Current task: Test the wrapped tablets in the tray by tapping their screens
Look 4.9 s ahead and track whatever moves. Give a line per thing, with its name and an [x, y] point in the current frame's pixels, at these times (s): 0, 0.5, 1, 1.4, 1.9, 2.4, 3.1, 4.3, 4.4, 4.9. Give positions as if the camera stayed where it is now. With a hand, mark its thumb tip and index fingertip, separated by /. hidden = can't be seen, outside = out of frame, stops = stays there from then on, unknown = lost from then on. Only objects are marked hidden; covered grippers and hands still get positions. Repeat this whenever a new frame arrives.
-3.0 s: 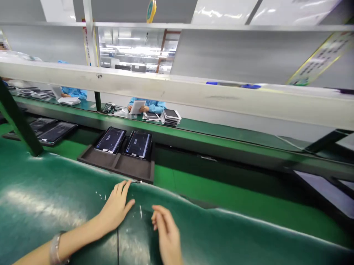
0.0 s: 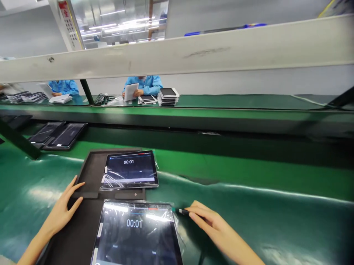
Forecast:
black test cable: [183, 212] [183, 227] [177, 215] [169, 212] [180, 261] stops
left hand: [82, 196]/[84, 184] [98, 211]/[97, 200] [101, 217]/[98, 211] [103, 212]/[99, 206] [120, 177]/[122, 170] [102, 151]/[104, 150] [120, 167]/[119, 158] [122, 229]/[133, 175] [119, 251]/[140, 190] [130, 197]/[128, 173]
right hand: [191, 211]/[184, 218] [184, 226]/[187, 240] [173, 218]/[179, 236] [165, 213]/[172, 230] [178, 193]/[170, 204] [179, 194]/[172, 205] [180, 195]/[174, 208] [175, 197]/[170, 206] stops

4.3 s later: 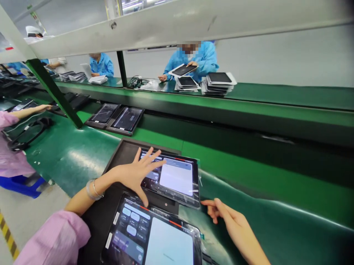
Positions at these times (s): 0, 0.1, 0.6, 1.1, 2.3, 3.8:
left hand: [151, 207]/[168, 163] [146, 224]/[174, 179] [160, 182]/[161, 159] [158, 175]/[159, 150] [148, 226]/[176, 187] [128, 213]/[147, 172]

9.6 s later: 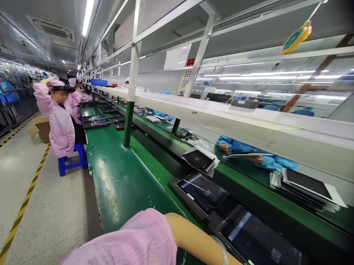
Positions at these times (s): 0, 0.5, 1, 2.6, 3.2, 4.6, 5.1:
black tray with two wrapped tablets: hidden [209, 211] outside stops

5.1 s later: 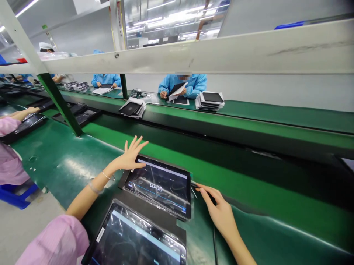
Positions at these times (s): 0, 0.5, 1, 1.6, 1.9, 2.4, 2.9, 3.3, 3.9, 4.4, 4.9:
left hand: [147, 174]/[151, 147] [141, 159]/[142, 143] outside/[157, 255] [161, 197]/[168, 194] [160, 200]/[166, 196] [147, 251]/[164, 199] outside/[177, 235] outside outside outside outside/[188, 263]
right hand: [201, 189]/[196, 186] [203, 188]/[198, 187] [202, 189]/[196, 191] [206, 188]/[199, 185] [206, 187]/[199, 185] [204, 188]/[196, 189] [208, 208]/[201, 204] [229, 205]/[218, 201] [228, 205]/[216, 202] [226, 204]/[214, 201] [221, 203]/[212, 200]

